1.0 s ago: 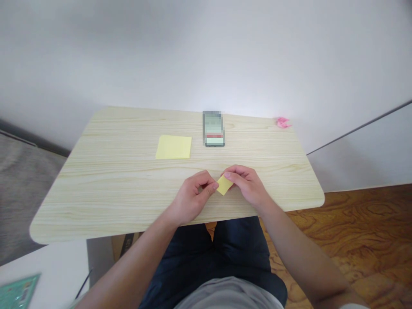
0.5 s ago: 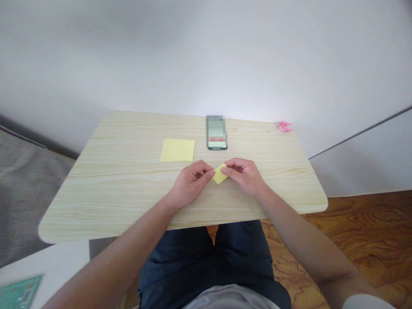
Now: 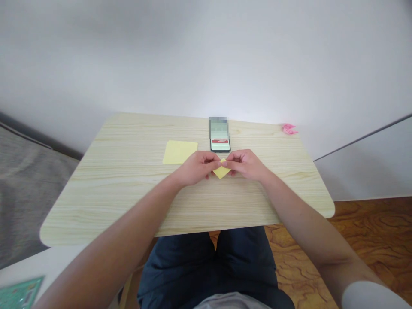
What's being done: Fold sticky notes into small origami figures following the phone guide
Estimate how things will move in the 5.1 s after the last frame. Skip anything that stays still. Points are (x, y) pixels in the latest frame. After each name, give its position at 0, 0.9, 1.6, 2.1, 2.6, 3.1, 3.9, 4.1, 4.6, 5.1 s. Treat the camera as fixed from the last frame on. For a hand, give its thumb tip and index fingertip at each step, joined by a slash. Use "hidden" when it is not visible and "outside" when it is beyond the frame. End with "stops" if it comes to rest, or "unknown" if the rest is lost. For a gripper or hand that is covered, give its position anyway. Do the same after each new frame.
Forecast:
folded yellow sticky note: (221, 170) (222, 159) (221, 156) (221, 163) (221, 170) (221, 185) (224, 190) stops
left hand: (224, 164)/(221, 171) (220, 162)/(216, 167) (221, 164)/(222, 160) (219, 162)/(216, 162) (219, 172)/(216, 173) (215, 188)/(212, 186) (215, 203)/(223, 203) (215, 203)/(223, 202) (215, 203)/(223, 203) (219, 206)/(226, 201)
right hand: (222, 165)/(226, 167) (232, 154)/(228, 159) (229, 155)/(226, 158) (226, 163)/(228, 163) (227, 180)/(224, 177) (232, 198)/(229, 197) (234, 200)/(231, 198) (232, 197)/(230, 194) (232, 192)/(233, 193) (232, 192)/(234, 191)

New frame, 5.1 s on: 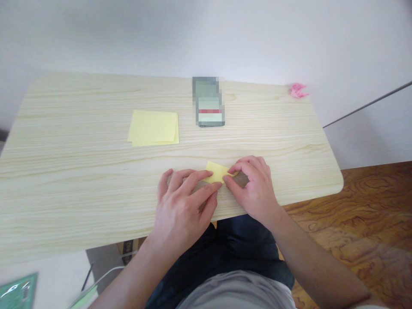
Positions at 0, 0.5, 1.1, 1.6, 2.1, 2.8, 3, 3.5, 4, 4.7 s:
folded yellow sticky note: (217, 173) (217, 172) (217, 173) (219, 174) (219, 174) (220, 174) (219, 174) (220, 174) (220, 180) (222, 190)
left hand: (213, 194)/(221, 187) (213, 197)/(221, 188) (214, 199)/(223, 188) (214, 199)/(222, 188) (215, 199)/(222, 188) (215, 200)/(222, 188) (215, 199)/(222, 188) (214, 201)/(223, 189) (211, 208)/(218, 195) (221, 219)/(226, 202)
right hand: (228, 176)/(231, 175) (229, 175)/(232, 175) (230, 175)/(231, 171) (236, 176)/(233, 171) (238, 183)/(233, 178) (227, 201)/(227, 180) (225, 203)/(226, 181) (226, 208)/(225, 184) (227, 209)/(225, 188) (234, 188)/(229, 183)

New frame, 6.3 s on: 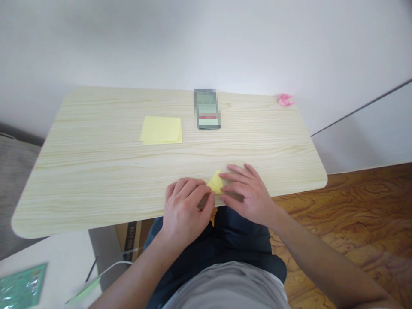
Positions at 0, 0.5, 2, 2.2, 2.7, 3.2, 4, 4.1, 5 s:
folded yellow sticky note: (216, 183) (214, 183) (214, 184) (214, 184) (213, 184) (212, 186) (213, 186) (213, 188) (215, 141)
left hand: (211, 194)/(212, 196) (208, 191)/(207, 194) (204, 193)/(210, 188) (203, 194)/(211, 189) (198, 199)/(210, 194) (198, 207)/(207, 199) (195, 185)/(201, 182) (193, 173)/(199, 171) (206, 134)/(208, 130)
right hand: (224, 197)/(223, 194) (223, 190)/(223, 194) (223, 189)/(217, 186) (224, 191)/(214, 184) (224, 194)/(212, 185) (221, 201)/(212, 187) (220, 210)/(213, 188) (220, 209)/(213, 190) (216, 138)/(213, 137)

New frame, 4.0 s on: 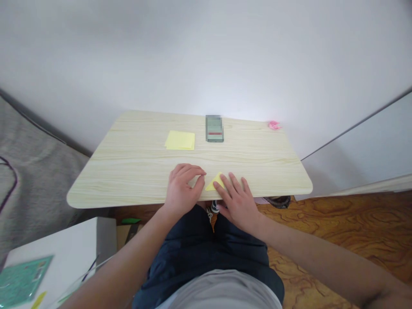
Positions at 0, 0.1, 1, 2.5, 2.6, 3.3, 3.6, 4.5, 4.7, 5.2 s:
folded yellow sticky note: (215, 183) (215, 184) (219, 147) (212, 138) (213, 138) (213, 137) (212, 138) stops
left hand: (202, 176)/(207, 175) (202, 167)/(206, 166) (213, 142)/(214, 140) (210, 143)/(208, 139) (210, 143)/(208, 139) (212, 140)/(209, 140) (212, 143)/(210, 142) (212, 141)/(209, 141) stops
right hand: (220, 204)/(215, 183) (220, 203)/(215, 186) (220, 145)/(218, 144) (217, 145)/(216, 138) (217, 145)/(216, 138) (215, 143)/(216, 141) (215, 144)/(217, 143) (216, 142)/(218, 141) (216, 143)/(215, 143) (218, 141)/(216, 139)

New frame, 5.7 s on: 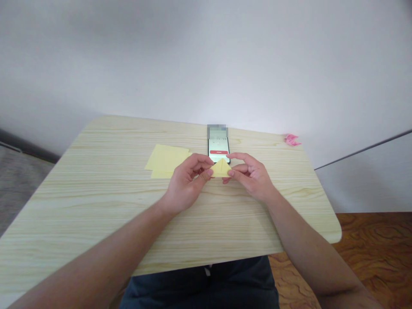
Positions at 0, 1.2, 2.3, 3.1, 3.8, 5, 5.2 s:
folded yellow sticky note: (221, 169) (226, 173) (222, 168) (225, 177) (225, 172) (221, 179) (222, 178)
left hand: (215, 172)/(212, 164) (220, 177)/(215, 190) (213, 169)/(209, 183) (215, 183)/(225, 177) (216, 177)/(219, 175) stops
right hand: (231, 173)/(227, 157) (224, 181)/(224, 155) (230, 176)/(232, 178) (229, 179)/(235, 182) (234, 163)/(238, 172) (226, 174)/(227, 172) (227, 174)/(227, 172)

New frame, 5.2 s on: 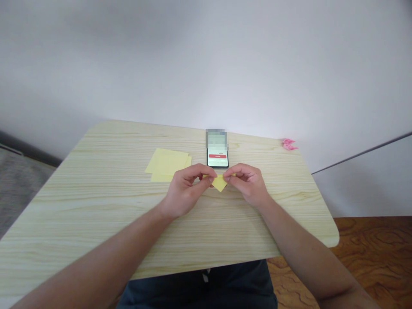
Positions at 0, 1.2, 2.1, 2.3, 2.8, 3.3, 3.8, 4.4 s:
right hand: (225, 178)/(225, 176) (224, 180)/(227, 176) (223, 179)/(223, 176) (224, 179)/(223, 176) (223, 179)/(221, 177) (223, 179)/(221, 178) (223, 180)/(221, 181) (222, 180)/(220, 183)

